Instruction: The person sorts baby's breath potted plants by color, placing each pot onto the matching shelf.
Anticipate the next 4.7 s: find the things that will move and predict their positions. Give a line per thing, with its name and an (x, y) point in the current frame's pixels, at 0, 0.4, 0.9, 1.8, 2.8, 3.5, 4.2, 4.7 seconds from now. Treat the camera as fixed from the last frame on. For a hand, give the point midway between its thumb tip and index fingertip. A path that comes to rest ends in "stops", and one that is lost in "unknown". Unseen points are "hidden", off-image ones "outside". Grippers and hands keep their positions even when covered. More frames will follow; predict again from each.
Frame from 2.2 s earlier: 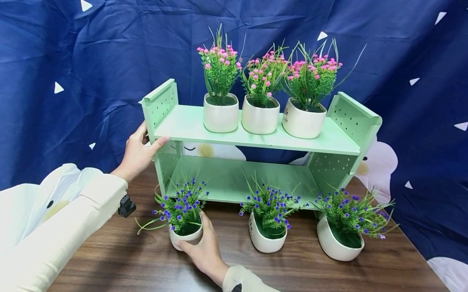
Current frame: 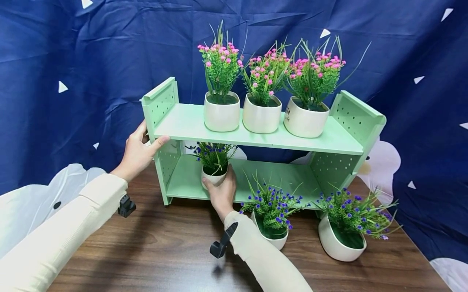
white pot of purple flowers: (271, 221) (271, 221) (271, 221) (271, 221) (271, 221) (271, 223) (274, 213) (267, 195)
right hand: (223, 170) (223, 170) (221, 184) (269, 255) (284, 232) (280, 228) (281, 218) (272, 204)

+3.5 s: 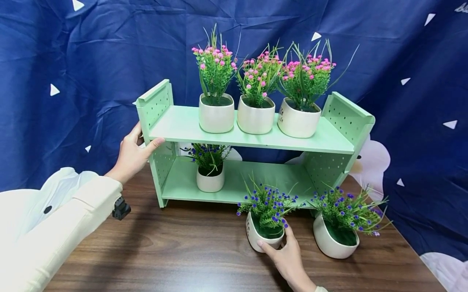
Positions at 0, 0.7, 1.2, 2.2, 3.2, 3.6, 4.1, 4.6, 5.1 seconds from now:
white pot of purple flowers: (266, 222) (269, 212) (263, 195) (255, 174) (251, 170) stops
right hand: (276, 228) (276, 217) (267, 203) (263, 178) (262, 175) (271, 187) (284, 200) (305, 220) (341, 238)

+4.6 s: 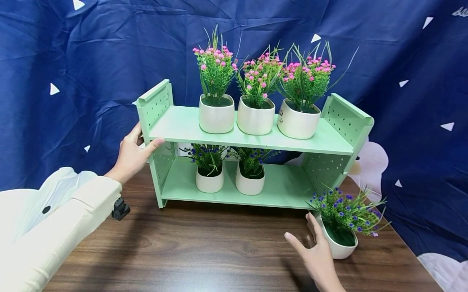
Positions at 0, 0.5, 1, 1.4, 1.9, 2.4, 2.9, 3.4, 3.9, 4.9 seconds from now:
white pot of purple flowers: (339, 225) (339, 225) (339, 225) (339, 227) (339, 226) (338, 228) (332, 228) (318, 212) (306, 190) (291, 172)
right hand: (304, 220) (340, 238) (357, 241) (345, 237) (347, 238) (347, 240) (342, 238) (326, 225) (314, 200) (302, 178)

